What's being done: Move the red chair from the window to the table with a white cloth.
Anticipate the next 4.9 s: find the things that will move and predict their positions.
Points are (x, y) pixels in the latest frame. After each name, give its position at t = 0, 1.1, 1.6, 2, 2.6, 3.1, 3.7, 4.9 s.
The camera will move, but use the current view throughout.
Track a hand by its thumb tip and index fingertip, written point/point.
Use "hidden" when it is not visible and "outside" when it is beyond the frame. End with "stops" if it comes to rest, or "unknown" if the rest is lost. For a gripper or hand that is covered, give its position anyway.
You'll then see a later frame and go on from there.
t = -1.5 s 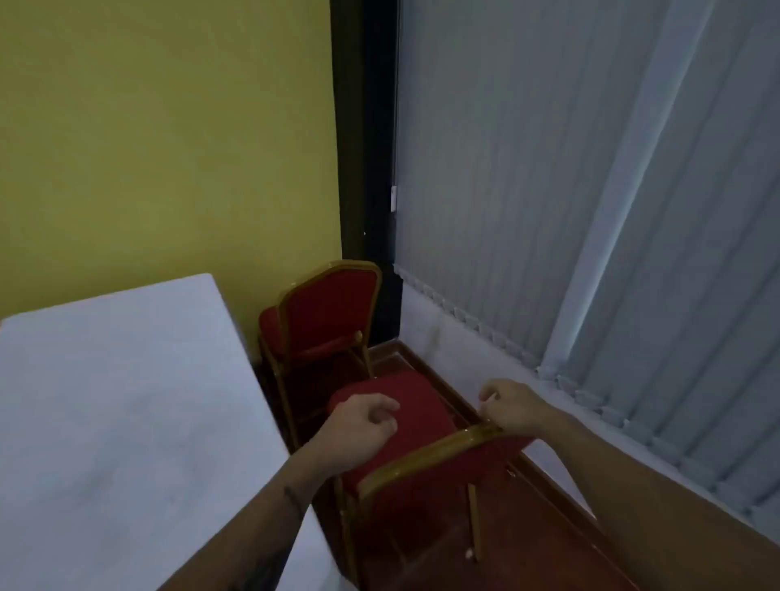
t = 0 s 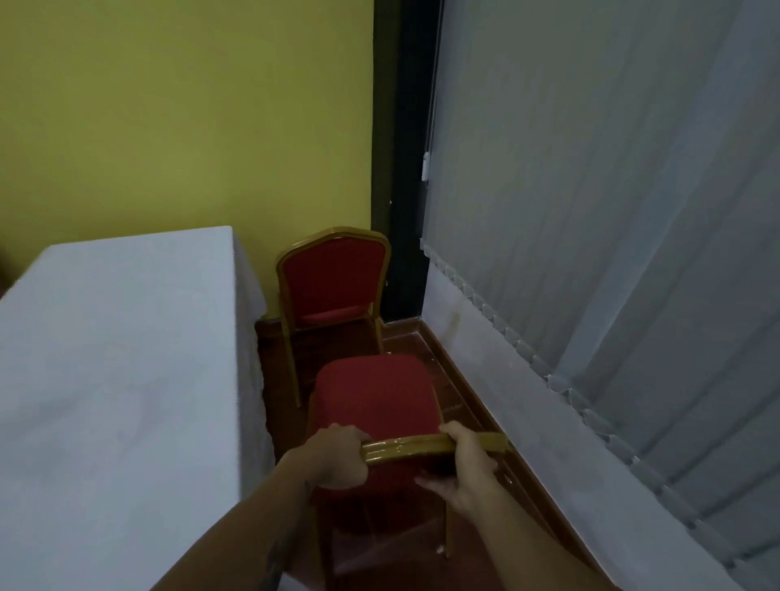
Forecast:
red chair with gold frame: (384, 433) (398, 444) (364, 434) (358, 430) (332, 432) (309, 427) (295, 406) (303, 444)
left hand: (360, 471)/(373, 467) (469, 494)/(447, 465) (448, 463)/(434, 453) (474, 417)/(452, 416) (458, 372)/(435, 375) (432, 358)/(416, 366) (399, 353)/(381, 357) (383, 319)/(359, 321)
right hand: (432, 429)/(456, 442) (473, 413)/(491, 410) (451, 392)/(455, 383) (448, 357)/(443, 355) (423, 324)/(415, 327) (398, 315)/(395, 318) (369, 302)/(369, 314) (361, 298)/(366, 309)

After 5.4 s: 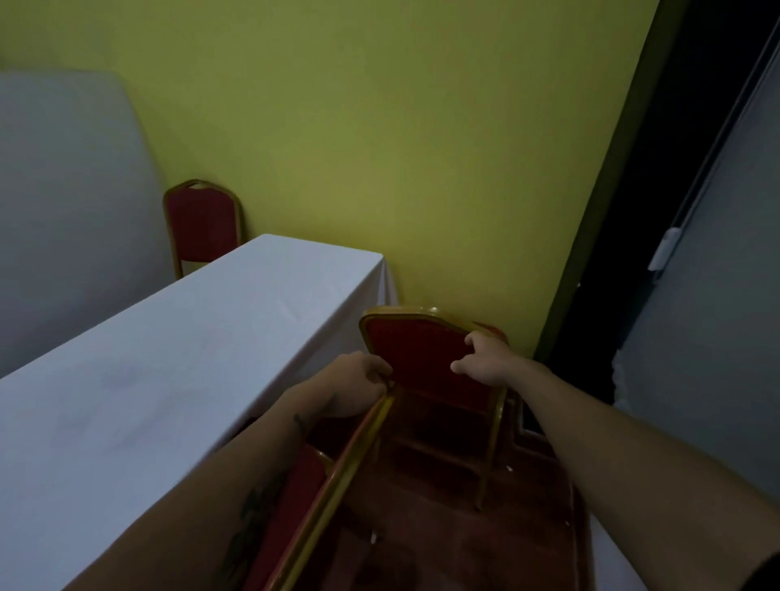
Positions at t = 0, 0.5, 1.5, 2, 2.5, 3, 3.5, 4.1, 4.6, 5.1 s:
red chair with gold frame: (436, 372) (454, 347) (444, 360) (447, 369) (454, 367) (452, 365) (457, 364) (433, 360) (399, 354) (389, 348)
left hand: (382, 382)/(393, 372) (438, 315)/(440, 311) (455, 346)/(449, 336) (408, 362)/(405, 362) (439, 370)/(432, 374) (465, 380)/(459, 380) (513, 377)/(501, 379) (501, 366)/(488, 373) (455, 360)/(443, 357) (439, 351)/(425, 334)
right hand: (450, 363)/(466, 340) (467, 331)/(468, 310) (501, 352)/(478, 349) (525, 372)/(526, 366) (500, 344)/(503, 346) (519, 337)/(524, 337) (542, 330)/(543, 333) (508, 312)/(510, 314) (461, 298)/(464, 299) (451, 280)/(457, 279)

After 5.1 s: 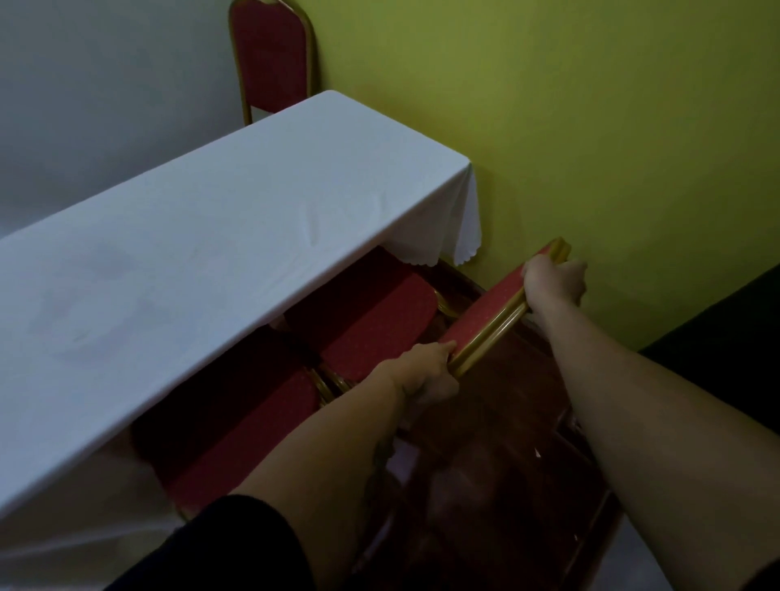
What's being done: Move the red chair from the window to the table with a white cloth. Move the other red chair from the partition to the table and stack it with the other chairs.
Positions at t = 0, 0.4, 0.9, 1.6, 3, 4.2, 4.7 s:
red chair with gold frame: (244, 426) (244, 426) (244, 426) (244, 426) (143, 530) hidden hidden
red chair with gold frame: (408, 327) (409, 323) (409, 313) (387, 306) (376, 292) stops
left hand: (456, 387)/(454, 339) (458, 381)/(458, 343) (443, 367)/(443, 324) (404, 359)/(406, 338) outside/(159, 580) outside outside
right hand: (532, 269)/(547, 264) (541, 265)/(555, 236) (525, 254)/(537, 229) (469, 253)/(501, 221) (217, 493)/(296, 440) outside outside

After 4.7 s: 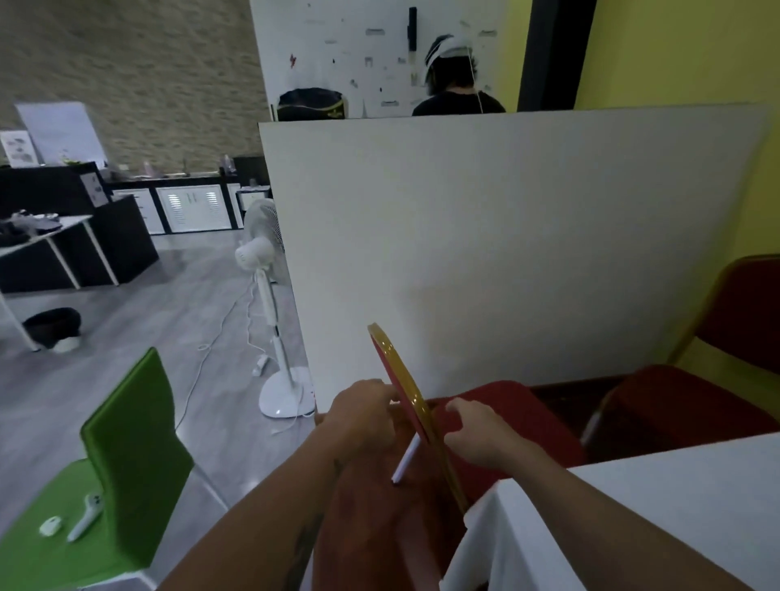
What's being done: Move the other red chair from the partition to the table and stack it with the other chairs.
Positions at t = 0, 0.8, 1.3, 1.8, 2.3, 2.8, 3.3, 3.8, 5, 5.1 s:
red chair with white-wrapped legs: (457, 420) (439, 383) (460, 397) (477, 373) (479, 374) (484, 366) (477, 357) (465, 350) (515, 356) (522, 357)
left hand: (390, 415)/(402, 392) (400, 360)/(406, 357) (424, 379)/(426, 378) (443, 359)/(454, 361) (439, 345)/(450, 350) (441, 323)/(470, 321) (461, 312)/(458, 297) (460, 296)/(478, 280) (515, 298)/(524, 297) (525, 299)/(534, 298)
right hand: (451, 434)/(450, 407) (404, 389)/(411, 392) (444, 418)/(446, 414) (460, 392)/(459, 386) (445, 377)/(450, 375) (444, 358)/(458, 360) (442, 358)/(445, 351) (417, 326)/(428, 332) (473, 316)/(499, 332) (480, 315)/(511, 332)

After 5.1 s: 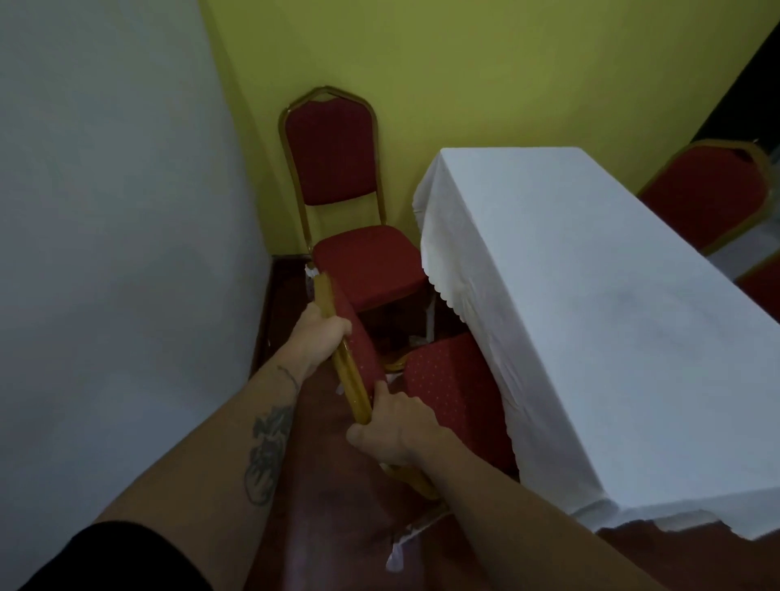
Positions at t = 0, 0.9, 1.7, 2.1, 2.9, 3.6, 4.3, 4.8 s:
red chair with white-wrapped legs: (408, 384) (421, 342) (386, 292) stops
red chair with white-wrapped legs: (351, 222) (351, 222) (351, 222) (351, 222) (336, 196) (337, 203) (320, 204) (317, 199)
left hand: (349, 329)/(345, 314) (390, 256)/(378, 268) (273, 151)/(279, 150) (279, 111)/(287, 114) (288, 122)/(285, 121) (289, 136)/(287, 137) (230, 145)/(235, 143) (256, 127)/(256, 125)
right hand: (348, 424)/(379, 381) (366, 342)/(394, 317) (327, 173)/(340, 157) (326, 127)/(332, 117) (292, 93)/(325, 111) (285, 105)/(328, 120) (243, 132)/(283, 133) (234, 164)/(271, 153)

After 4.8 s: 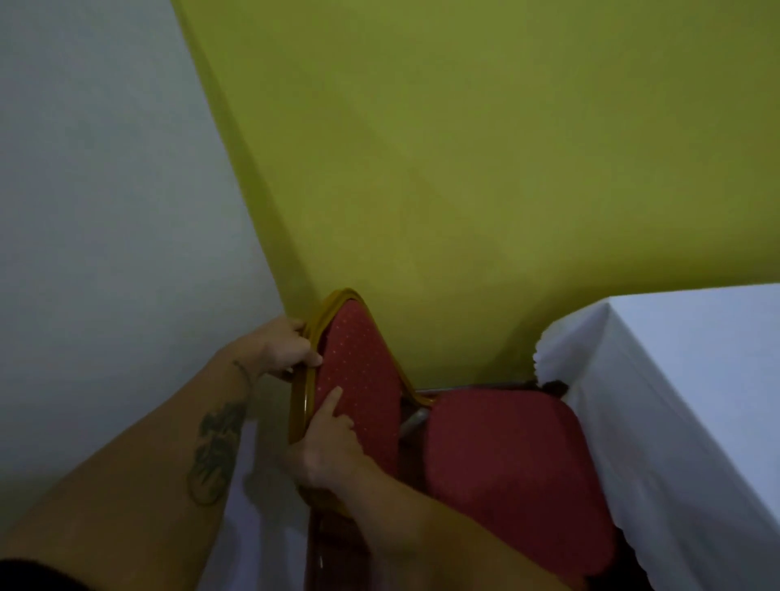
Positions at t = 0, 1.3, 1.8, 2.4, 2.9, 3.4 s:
red chair with white-wrapped legs: (420, 439) (596, 514) (622, 552) outside stops
left hand: (321, 363)/(320, 347) (544, 444)/(545, 433) (590, 491)/(561, 464) outside outside outside
right hand: (278, 450)/(344, 388) (522, 576)/(547, 474) outside outside outside unknown

